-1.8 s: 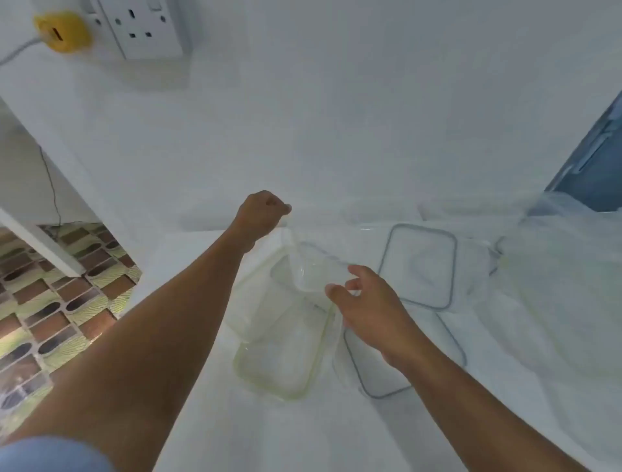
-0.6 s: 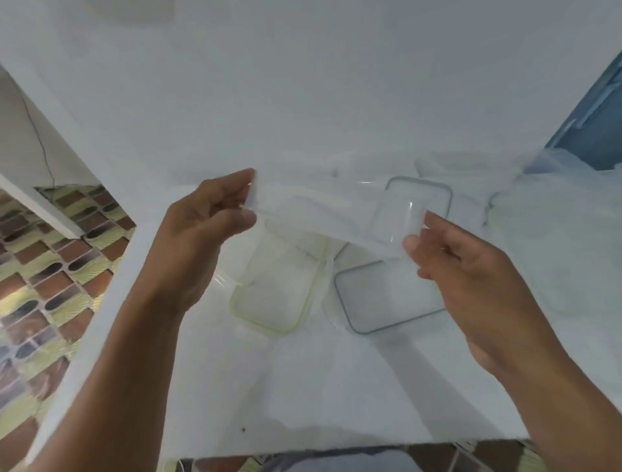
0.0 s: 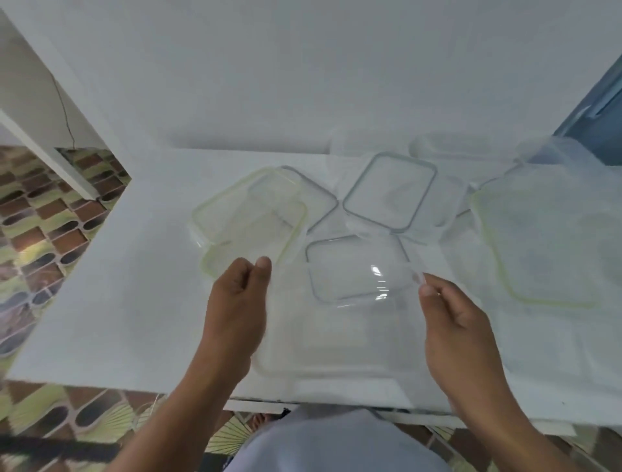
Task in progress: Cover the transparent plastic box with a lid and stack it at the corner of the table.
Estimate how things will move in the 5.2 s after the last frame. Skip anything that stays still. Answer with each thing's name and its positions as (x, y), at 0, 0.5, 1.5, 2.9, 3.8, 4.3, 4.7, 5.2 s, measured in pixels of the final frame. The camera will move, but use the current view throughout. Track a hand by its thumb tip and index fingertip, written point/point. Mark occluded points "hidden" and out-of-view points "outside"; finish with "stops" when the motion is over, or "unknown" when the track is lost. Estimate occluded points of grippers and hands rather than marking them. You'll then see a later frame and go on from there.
transparent plastic box: (340, 316) (333, 341) (337, 336) stops
clear lid with green rim: (243, 206) (243, 206) (243, 206) (274, 182) (337, 330) stops
left hand: (261, 254)/(254, 287) (266, 274)/(254, 304) (189, 238)/(182, 248) (185, 184)/(195, 189) (266, 290)/(270, 277) (274, 274)/(278, 268) (278, 272)/(288, 270) (272, 274)/(279, 275)
right hand: (426, 286)/(410, 278) (408, 309)/(395, 306) (305, 182)/(299, 179) (343, 124)/(362, 143) (407, 307)/(408, 292) (406, 298)/(398, 279) (400, 297)/(389, 275) (401, 299)/(394, 277)

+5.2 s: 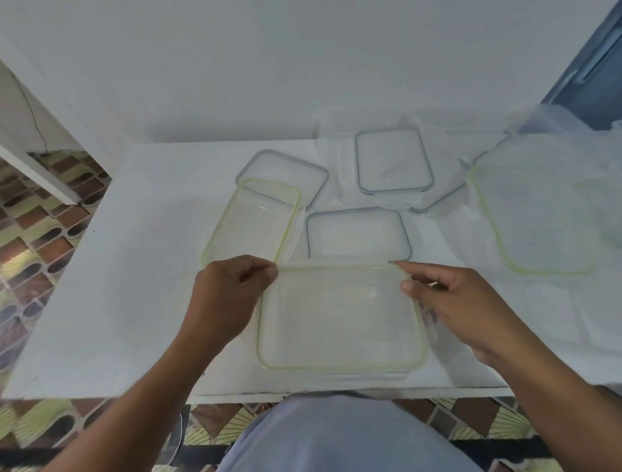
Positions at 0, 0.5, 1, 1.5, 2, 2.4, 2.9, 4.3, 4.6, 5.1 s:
transparent plastic box: (341, 323) (341, 323) (341, 323) (341, 323) (341, 323) (341, 323) (341, 323) (352, 353) (355, 345) (355, 345)
clear lid with green rim: (341, 317) (340, 315) (340, 318) (343, 315) (342, 321) (339, 313) (342, 323) (350, 343) (357, 337) (353, 335)
left hand: (270, 267)/(277, 267) (266, 261)/(273, 269) (262, 260)/(271, 267) (277, 265)/(280, 273) (271, 264)/(277, 274) (276, 260)/(278, 268) (285, 275)/(269, 250) (345, 456)/(353, 375) (351, 429)/(339, 317) (356, 442)/(339, 315)
right hand: (403, 281)/(395, 259) (404, 272)/(400, 263) (405, 267)/(399, 261) (402, 266)/(391, 261) (404, 273)/(396, 267) (405, 264)/(398, 267) (412, 269)/(408, 244) (411, 304)/(371, 293) (377, 457)/(373, 306) (359, 443)/(374, 301)

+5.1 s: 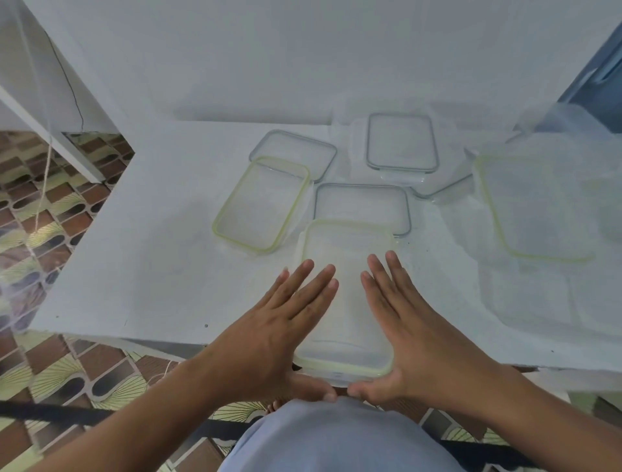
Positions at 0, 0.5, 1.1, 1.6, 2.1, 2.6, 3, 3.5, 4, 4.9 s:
transparent plastic box: (346, 304) (346, 304) (337, 316) (346, 288) (346, 288) (344, 288) (344, 295) (344, 295) (349, 295) (340, 268)
clear lid with green rim: (346, 297) (345, 297) (337, 309) (347, 278) (345, 277) (344, 280) (344, 286) (343, 286) (349, 287) (340, 261)
left hand: (340, 391)/(335, 277) (342, 377)/(335, 282) (300, 358)/(329, 284) (336, 338)/(315, 243) (331, 343)/(316, 244) (330, 338)/(311, 255) (318, 378)/(317, 306) (340, 366)/(317, 276) (339, 364)/(319, 279) (279, 246)/(269, 261)
right hand: (342, 388)/(369, 265) (342, 378)/(366, 276) (406, 331)/(364, 314) (368, 349)/(374, 244) (358, 338)/(376, 244) (364, 335)/(368, 244) (395, 294)/(368, 229) (366, 333)/(358, 252) (350, 368)/(364, 273) (401, 242)/(405, 250)

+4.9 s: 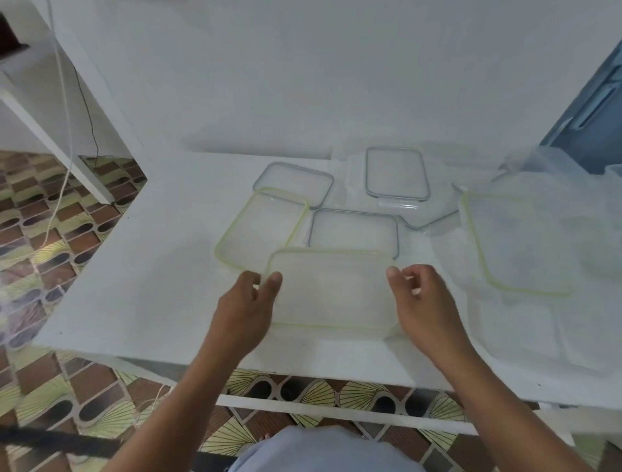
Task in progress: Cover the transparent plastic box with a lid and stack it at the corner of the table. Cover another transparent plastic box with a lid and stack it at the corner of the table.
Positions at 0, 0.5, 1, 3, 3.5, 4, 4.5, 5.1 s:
transparent plastic box: (332, 295) (325, 278) (237, 194) (200, 146) stops
clear lid with green rim: (332, 288) (325, 270) (232, 185) (200, 136) stops
left hand: (276, 271)/(266, 285) (240, 245)/(237, 284) (157, 174)/(169, 204) (212, 148)/(211, 170) (370, 177)/(350, 202) (544, 259)/(532, 267) (546, 293)/(506, 305) (528, 329)/(522, 365)
right hand: (390, 272)/(395, 279) (392, 239)/(395, 280) (292, 159)/(300, 197) (294, 154)/(302, 181) (448, 205)/(465, 242) outside outside (578, 248)/(567, 256)

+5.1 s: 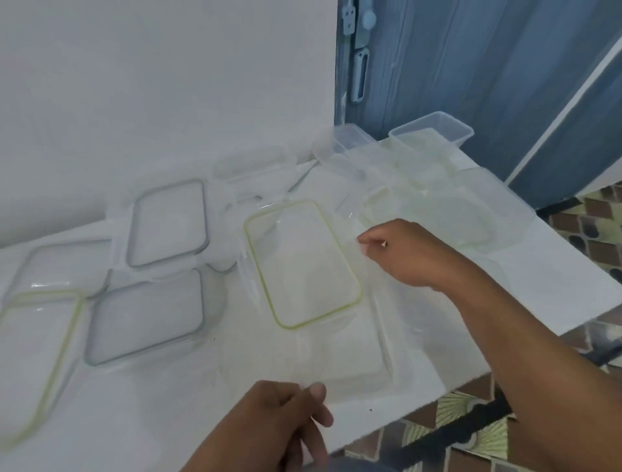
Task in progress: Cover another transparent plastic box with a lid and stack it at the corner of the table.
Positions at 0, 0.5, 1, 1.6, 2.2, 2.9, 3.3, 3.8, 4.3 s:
transparent plastic box: (316, 304) (296, 293) (183, 395) outside outside stops
clear lid with green rim: (302, 264) (302, 264) (302, 264) (302, 264) (302, 264) (168, 311) (142, 346) (35, 361) outside
left hand: (323, 377)/(328, 422) (231, 375)/(204, 394) (88, 388)/(85, 430) (16, 438)/outside (18, 380)/(20, 410) (56, 336)/(56, 350) (0, 370)/(14, 374) outside outside/(18, 447)
right hand: (365, 243)/(365, 250) (307, 181)/(351, 227) (192, 282)/(272, 307) (202, 375)/(217, 399) (237, 301)/(245, 315) (232, 282)/(234, 292) (217, 315)/(220, 329) (189, 325)/(146, 332) (203, 421)/(211, 380)

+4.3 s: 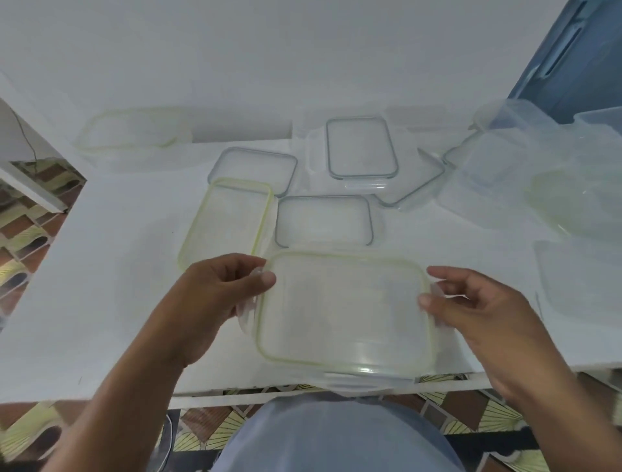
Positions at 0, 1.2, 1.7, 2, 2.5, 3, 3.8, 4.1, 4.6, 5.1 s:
transparent plastic box: (340, 326) (340, 326) (340, 326) (340, 326) (349, 317) (346, 306) (346, 309) (349, 313) (347, 297) (348, 288)
clear lid with green rim: (345, 313) (344, 274) (340, 277) (342, 282) (349, 311) (346, 300) (346, 303) (348, 306) (347, 289) (348, 278)
left hand: (279, 282)/(274, 273) (316, 281)/(289, 210) (324, 329)/(318, 248) (321, 345)/(321, 252) (328, 404)/(339, 326) (371, 385)/(338, 279) (342, 391)/(339, 283) (334, 402)/(343, 286) (321, 343)/(332, 303) (325, 333)/(326, 268)
right hand: (421, 298)/(428, 271) (376, 290)/(380, 212) (360, 321)/(360, 249) (367, 333)/(360, 253) (404, 301)/(359, 279) (363, 372)/(356, 262) (357, 387)/(355, 273) (364, 390)/(353, 276) (435, 284)/(377, 267) (380, 333)/(372, 258)

